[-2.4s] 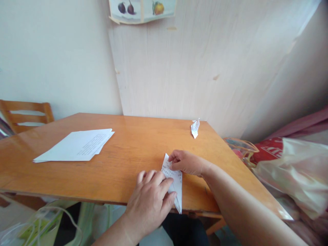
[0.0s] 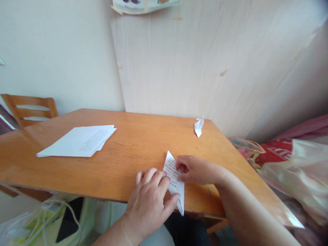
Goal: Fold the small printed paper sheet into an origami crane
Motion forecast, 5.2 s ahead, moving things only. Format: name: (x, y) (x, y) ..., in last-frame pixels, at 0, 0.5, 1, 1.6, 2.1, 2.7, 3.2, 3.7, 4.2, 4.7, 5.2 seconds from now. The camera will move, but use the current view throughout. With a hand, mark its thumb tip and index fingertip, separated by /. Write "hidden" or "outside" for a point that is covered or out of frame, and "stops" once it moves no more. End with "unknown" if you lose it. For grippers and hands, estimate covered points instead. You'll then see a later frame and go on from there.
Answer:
partly folded printed paper sheet: (174, 181) (173, 181) (174, 181) (174, 181) (174, 180) (170, 181) (164, 178) (163, 179) (163, 176) (164, 175) (161, 169)
left hand: (178, 195)/(173, 185) (178, 195)/(174, 184) (177, 194)/(173, 183) (177, 194)/(173, 183) (177, 193)/(174, 184) (176, 201)/(174, 188) (154, 176)/(160, 178) (159, 176)/(161, 174) (155, 172)/(161, 172) (167, 186)/(165, 169) (154, 167)/(157, 162)
right hand: (184, 178)/(179, 172) (183, 179)/(182, 172) (181, 173)/(185, 171) (182, 168)/(183, 169) (179, 158)/(178, 159) (177, 159)/(171, 161) (193, 182)/(186, 184) (197, 195)/(192, 188) (195, 188)/(189, 188) (190, 178)/(187, 180) (187, 168)/(190, 177)

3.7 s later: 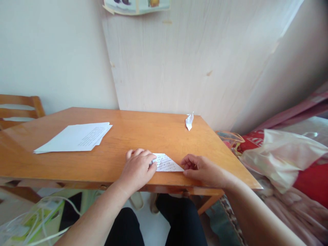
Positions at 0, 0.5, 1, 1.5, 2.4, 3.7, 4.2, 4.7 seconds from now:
partly folded printed paper sheet: (159, 164) (160, 162) (160, 161) (157, 155) (159, 158) (158, 169) (159, 169) (160, 164)
left hand: (155, 162)/(157, 161) (152, 160)/(157, 160) (163, 170)/(160, 157) (152, 154)/(154, 150) (155, 159)/(156, 157) (150, 173)/(155, 172) (153, 173)/(159, 170) (152, 166)/(154, 160)
right hand: (187, 173)/(184, 169) (186, 168)/(181, 169) (181, 161)/(179, 162) (179, 152)/(182, 159) (180, 153)/(178, 149) (170, 164)/(170, 164) (171, 163)/(168, 164) (173, 164)/(170, 163)

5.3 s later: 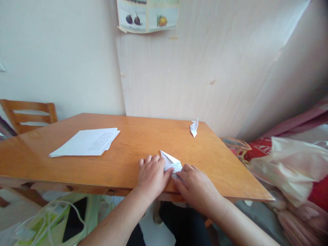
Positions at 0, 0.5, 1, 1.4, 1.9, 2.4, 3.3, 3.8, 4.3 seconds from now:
partly folded printed paper sheet: (171, 165) (170, 172) (168, 173) (169, 172) (170, 172) (170, 169) (171, 158) (171, 154) (171, 153)
left hand: (172, 169)/(165, 168) (165, 169)/(166, 163) (162, 169)/(166, 169) (162, 170)/(165, 165) (163, 170)/(166, 171) (157, 175)/(168, 174) (162, 160)/(173, 155) (160, 155)/(172, 150) (161, 153)/(170, 151)
right hand: (177, 178)/(179, 183) (172, 182)/(175, 185) (173, 166)/(175, 163) (182, 163)/(179, 160) (183, 163)/(179, 161) (185, 159)/(181, 157) (179, 163)/(176, 148) (181, 156)/(179, 155) (183, 158)/(177, 155)

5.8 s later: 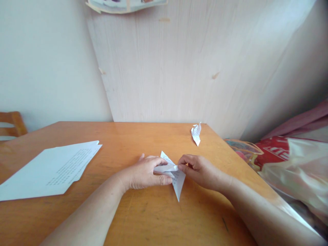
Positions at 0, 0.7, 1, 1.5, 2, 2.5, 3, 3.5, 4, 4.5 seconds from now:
left hand: (172, 181)/(169, 165) (165, 174)/(168, 169) (165, 168)/(172, 169) (165, 169)/(172, 165) (164, 166)/(171, 168) (161, 169)/(168, 166) (168, 166)/(170, 166) (165, 170)/(170, 166) (170, 166)/(171, 166) (166, 168)/(168, 167)
right hand: (182, 167)/(181, 171) (180, 166)/(181, 169) (180, 169)/(180, 162) (181, 171)/(177, 169) (182, 171)/(181, 169) (182, 167)/(181, 168) (181, 169)/(183, 172) (183, 165)/(183, 167) (183, 165)/(184, 168) (182, 156)/(179, 162)

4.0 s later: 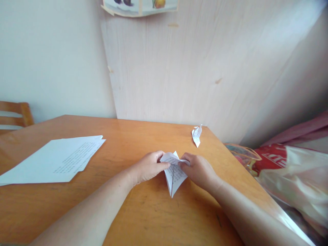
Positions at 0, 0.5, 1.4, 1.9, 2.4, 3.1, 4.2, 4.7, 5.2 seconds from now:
left hand: (170, 164)/(171, 164) (166, 165)/(168, 164) (167, 160)/(164, 165) (165, 165)/(168, 165) (162, 166)/(166, 162) (167, 168)/(165, 166) (169, 169)/(169, 168) stops
right hand: (183, 164)/(183, 167) (182, 155)/(179, 161) (173, 173)/(175, 163) (180, 168)/(179, 170) (180, 166)/(182, 171) (178, 167)/(179, 172) (182, 168)/(185, 173) (195, 175)/(195, 177) (189, 179)/(188, 182)

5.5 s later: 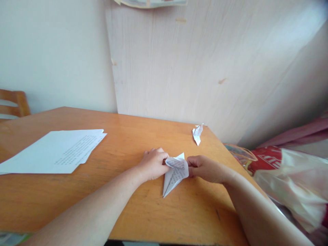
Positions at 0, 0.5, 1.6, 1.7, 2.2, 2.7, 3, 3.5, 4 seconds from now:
left hand: (170, 166)/(167, 167) (170, 165)/(167, 166) (173, 170)/(171, 169) (175, 171)/(172, 169) (179, 174)/(173, 167) stops
right hand: (188, 174)/(189, 175) (184, 157)/(187, 162) (182, 165)/(183, 161) (182, 165)/(184, 163) (181, 163)/(186, 167) (198, 164)/(196, 164) (193, 174)/(193, 176) (190, 171)/(189, 174) (191, 164)/(194, 176)

